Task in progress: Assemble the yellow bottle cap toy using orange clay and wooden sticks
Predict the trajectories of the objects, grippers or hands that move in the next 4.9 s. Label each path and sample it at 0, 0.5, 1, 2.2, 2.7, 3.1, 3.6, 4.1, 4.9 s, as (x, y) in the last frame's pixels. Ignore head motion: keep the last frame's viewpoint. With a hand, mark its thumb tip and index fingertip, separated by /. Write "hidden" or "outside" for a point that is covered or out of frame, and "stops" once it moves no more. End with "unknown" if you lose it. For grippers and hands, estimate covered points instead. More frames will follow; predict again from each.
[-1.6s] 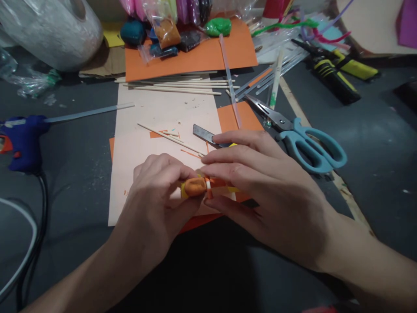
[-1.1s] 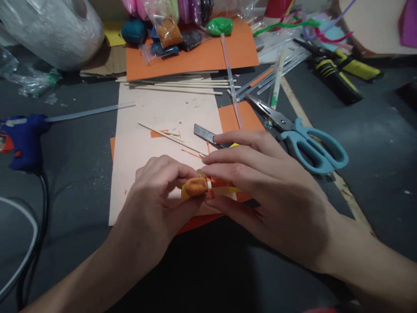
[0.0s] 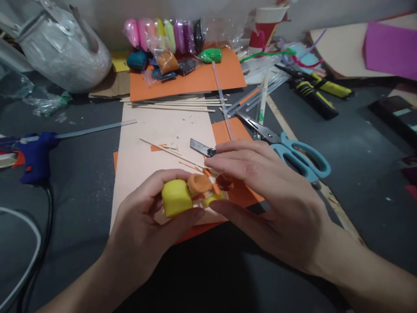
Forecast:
yellow bottle cap toy bike: (193, 195) (185, 199) (193, 207) (206, 213) (207, 215) (207, 216) (208, 217) (204, 206) (203, 207)
oval orange clay seat: (224, 181) hidden hidden hidden hidden hidden hidden (237, 169) (238, 171)
left hand: (198, 204)/(194, 182) (205, 205)/(188, 181) (210, 218)/(192, 185) (213, 266)/(205, 179) (216, 267)/(207, 181) (227, 263)/(205, 181) (220, 265)/(202, 183) (228, 268)/(203, 169) (221, 269)/(205, 169)
right hand: (209, 200)/(205, 169) (204, 202)/(202, 183) (210, 193)/(202, 188) (227, 205)/(218, 179) (228, 201)/(215, 181) (231, 195)/(216, 185) (236, 193)/(220, 186) (245, 199)/(236, 202) (239, 189)/(235, 198)

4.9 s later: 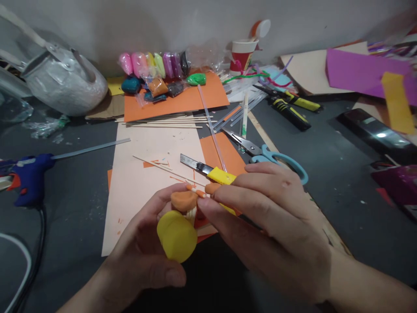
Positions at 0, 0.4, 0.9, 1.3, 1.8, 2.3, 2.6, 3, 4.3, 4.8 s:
yellow bottle cap toy bike: (182, 222) (175, 212) (166, 186) (167, 187) (167, 189) (171, 192) (172, 193) (177, 213) (157, 223) (159, 218)
yellow utility knife: (220, 177) (220, 177) (220, 177) (220, 177) (220, 177) (220, 177) (220, 177) (220, 177) (266, 190) (255, 197)
oval orange clay seat: (212, 188) (179, 166) (178, 171) (180, 172) (176, 171) (181, 175) (182, 177) (179, 175) (174, 194) (175, 187)
orange clay fender piece: hidden hidden (161, 160) (163, 161) (161, 164) (167, 167) (169, 170) (169, 173) (184, 208) (184, 208)
left hand: (193, 277)/(188, 186) (181, 240)/(176, 197) (161, 234)/(184, 222) (163, 237)/(188, 218) (156, 228)/(181, 207) (167, 237)/(183, 204) (173, 233)/(185, 199) (186, 242)/(170, 190) (158, 276)/(163, 180) (154, 301)/(161, 178)
right hand: (214, 203)/(210, 212) (227, 215)/(210, 208) (204, 208)/(202, 209) (206, 211)/(195, 210) (208, 223)/(197, 219) (201, 244)/(194, 215) (199, 230)/(191, 211) (208, 230)/(201, 189) (268, 188)/(249, 182) unknown

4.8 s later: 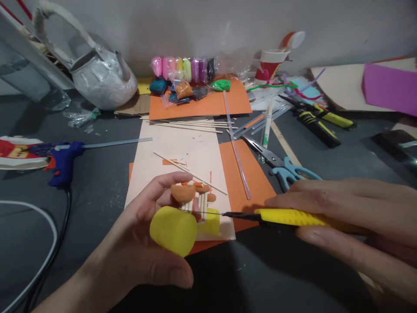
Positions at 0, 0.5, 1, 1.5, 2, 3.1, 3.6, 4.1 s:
yellow bottle cap toy bike: (185, 216) (188, 220) (188, 220) (190, 224) (189, 225) (189, 224) (194, 210) hidden
yellow utility knife: (286, 210) (273, 215) (268, 217) (264, 219) (262, 220) (262, 221) (264, 165) (237, 177)
oval orange clay seat: (203, 188) (204, 191) (203, 189) (208, 197) (207, 198) (209, 199) (200, 169) hidden
left hand: (183, 296)/(186, 178) (202, 292)/(193, 183) (214, 276)/(190, 181) (208, 283)/(192, 194) (201, 280)/(193, 204) (203, 287)/(193, 205) (199, 248)/(186, 185) unknown

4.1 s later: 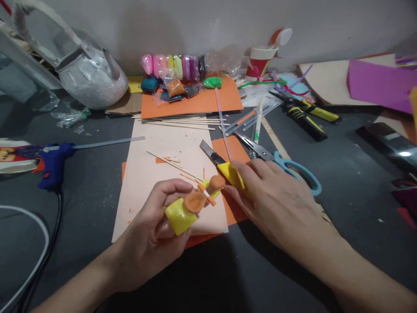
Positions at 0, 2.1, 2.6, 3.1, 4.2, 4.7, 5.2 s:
yellow bottle cap toy bike: hidden (187, 226) (173, 241) (188, 229) (187, 226) stops
oval orange clay seat: hidden (207, 213) (206, 218) (206, 224) (214, 219) (201, 224) (200, 224)
right hand: (231, 183)/(232, 175) (204, 223)/(209, 206) (199, 264)/(187, 250) (203, 235)/(205, 226) (213, 222)/(208, 215) (199, 230)/(196, 220) (198, 228)/(195, 221)

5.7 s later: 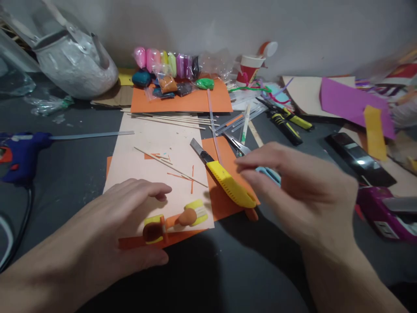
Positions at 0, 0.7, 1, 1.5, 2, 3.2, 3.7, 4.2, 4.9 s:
yellow bottle cap toy bike: (173, 223) (154, 189) (146, 175) (173, 209) (170, 213) (170, 213) (170, 213) (170, 213) (166, 213)
yellow utility knife: (225, 179) (244, 146) (289, 124) (222, 172) (210, 167) stops
oval orange clay seat: (188, 217) (160, 178) (149, 162) (178, 193) (178, 193) (186, 214) (190, 211) (190, 205) (177, 214)
right hand: (240, 169)/(235, 170) (247, 158)/(251, 144) (279, 142)/(285, 127) (240, 178)/(248, 185) (245, 211)/(244, 211) (185, 221)/(190, 211) (184, 223)/(186, 211) (190, 217)/(187, 206) (179, 220)/(176, 210)

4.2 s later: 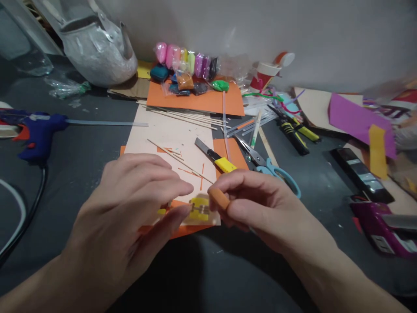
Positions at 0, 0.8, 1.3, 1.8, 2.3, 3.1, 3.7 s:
yellow bottle cap toy bike: (188, 208) (177, 206) stops
oval orange clay seat: (219, 197) (193, 207) stops
left hand: (180, 205)/(190, 193) (176, 212)/(174, 202) (174, 212)/(173, 202) unknown
right hand: (218, 209)/(212, 198) (194, 213)/(191, 204) (193, 213)/(188, 202) (189, 213)/(183, 205) (187, 220)/(188, 203) (198, 208)/(197, 192) (251, 216)/(249, 212)

